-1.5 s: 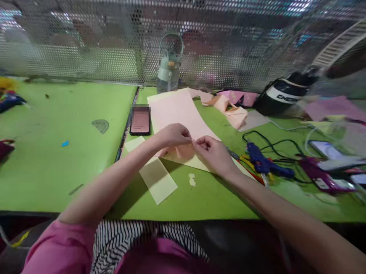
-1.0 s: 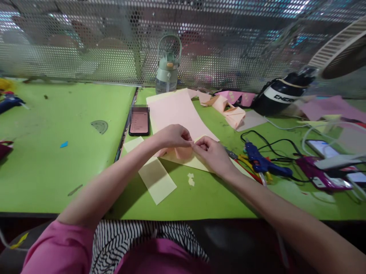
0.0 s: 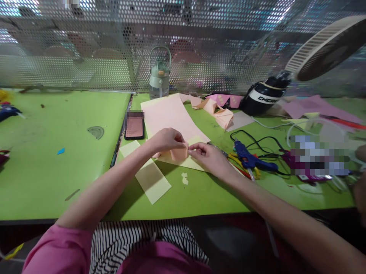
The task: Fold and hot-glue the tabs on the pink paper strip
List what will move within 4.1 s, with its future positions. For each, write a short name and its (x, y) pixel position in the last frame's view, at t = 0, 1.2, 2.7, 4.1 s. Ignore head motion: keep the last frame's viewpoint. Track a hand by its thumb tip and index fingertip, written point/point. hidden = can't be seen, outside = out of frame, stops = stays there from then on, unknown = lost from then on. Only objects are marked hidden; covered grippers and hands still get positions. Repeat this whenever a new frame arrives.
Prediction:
folded pink paper strip: (173, 154) (167, 147) (170, 151) (172, 151)
small yellow paper cutout: (187, 147) (183, 139) stops
left hand: (185, 145)/(183, 145) (186, 197)/(186, 200) (179, 142)/(180, 144) (180, 141)/(182, 143)
right hand: (189, 150)/(189, 152) (218, 154)/(221, 158) (184, 143)/(188, 143) (188, 141)/(190, 143)

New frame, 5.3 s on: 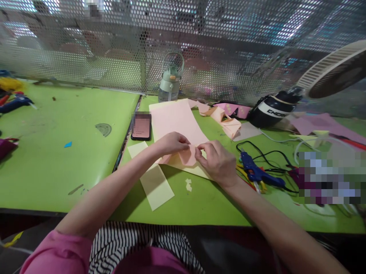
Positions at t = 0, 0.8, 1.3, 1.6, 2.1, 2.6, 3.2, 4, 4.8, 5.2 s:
small yellow paper cutout: (193, 148) (193, 147) (193, 147) (192, 146) (197, 147) (197, 146) (197, 146) (200, 146) stops
left hand: (187, 147)/(189, 148) (189, 148)/(191, 149) (191, 148)/(192, 148) (189, 146)/(190, 147) (191, 148)/(192, 150) (192, 147)/(192, 150) (192, 147)/(192, 149) (201, 147)/(194, 151) (198, 149)/(197, 150) (198, 149)/(196, 151)

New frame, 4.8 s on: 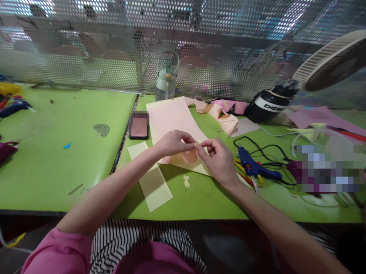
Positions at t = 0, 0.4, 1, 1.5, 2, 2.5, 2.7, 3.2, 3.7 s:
folded pink paper strip: (182, 156) (181, 156) (181, 157) (174, 151) stops
left hand: (195, 146)/(194, 147) (195, 145)/(194, 147) (191, 147)/(190, 149) (171, 122)/(177, 120) (163, 126)/(166, 125) (173, 134)/(174, 133) (172, 135)/(173, 134) (164, 128)/(167, 126) (171, 185)/(172, 185)
right hand: (197, 145)/(202, 148) (196, 144)/(200, 145) (192, 147)/(196, 150) (194, 148)/(196, 152) (197, 149)/(197, 152) (189, 147)/(189, 146) (188, 147)/(191, 150) (191, 139)/(188, 142) (194, 180)/(194, 181)

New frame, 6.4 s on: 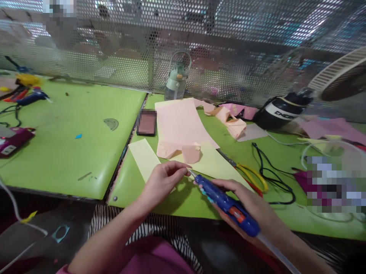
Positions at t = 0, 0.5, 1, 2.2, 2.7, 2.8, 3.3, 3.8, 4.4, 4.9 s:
folded pink paper strip: (180, 151) (180, 151) (180, 151) (180, 151) (180, 151) (180, 151) (180, 151) (189, 156) stops
blue hot glue gun: (227, 205) (223, 205) (224, 205) (225, 205) (227, 202) (235, 194) (262, 161) stops
small yellow paper cutout: (189, 170) (189, 171) (189, 169) (189, 170) (190, 170) (189, 169) (189, 156) (193, 149) stops
left hand: (187, 168)/(190, 171) (187, 170)/(192, 172) (186, 168)/(190, 169) (188, 170)/(192, 173) (187, 169)/(190, 171) (186, 169)/(189, 170) (189, 153)/(192, 156) (191, 147)/(194, 150) stops
right hand: (217, 204)/(209, 180) (216, 204)/(210, 195) (216, 203)/(211, 196) (219, 201)/(220, 202) (218, 201)/(221, 200) (226, 192)/(229, 191) (252, 155)/(254, 153) (196, 148)/(197, 148) (196, 152)/(196, 150) (196, 154)/(196, 149)

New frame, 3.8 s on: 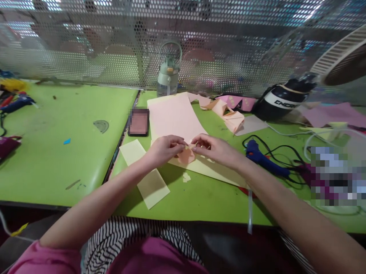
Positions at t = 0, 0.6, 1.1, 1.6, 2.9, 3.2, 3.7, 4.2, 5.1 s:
folded pink paper strip: (183, 155) (181, 158) (180, 158) (180, 160) (180, 160) (180, 160) (180, 160) (180, 160) (174, 155)
small yellow paper cutout: (188, 147) (188, 147) (188, 147) (193, 154) (192, 152) (192, 154) (192, 155) (196, 155) (190, 152)
left hand: (185, 146)/(188, 149) (183, 147)/(188, 149) (184, 147)/(187, 148) (192, 154)/(194, 155) (190, 152)/(193, 152) (189, 153)/(192, 155) (190, 154)/(194, 155) (188, 140)/(186, 135) (186, 154)/(182, 152)
right hand: (190, 147)/(192, 145) (190, 151)/(191, 149) (190, 153)/(191, 147) (200, 154)/(193, 154) (224, 153)/(229, 160) (205, 157)/(204, 156) (199, 156)/(196, 154) (196, 154)/(199, 155) (189, 153)/(191, 156)

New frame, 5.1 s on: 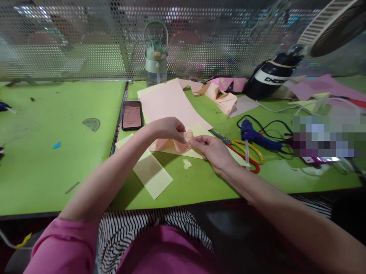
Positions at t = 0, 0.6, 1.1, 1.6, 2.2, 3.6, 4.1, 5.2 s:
folded pink paper strip: (173, 144) (172, 141) (175, 144) (175, 147) (174, 150) (167, 137) stops
small yellow paper cutout: (188, 139) (190, 135) (194, 131) (194, 132) hidden hidden hidden hidden
left hand: (185, 141)/(181, 140) (189, 130)/(185, 136) (193, 125)/(190, 133) (195, 135)/(193, 135) (195, 137)/(193, 136) (163, 117)/(165, 119) (165, 111)/(156, 115) (166, 87)/(162, 84)
right hand: (187, 140)/(190, 142) (189, 136)/(193, 139) (191, 131)/(195, 135) (193, 132)/(195, 135) (193, 135)/(198, 138) (250, 145)/(251, 149) (263, 145)/(261, 132) (256, 138)/(250, 125)

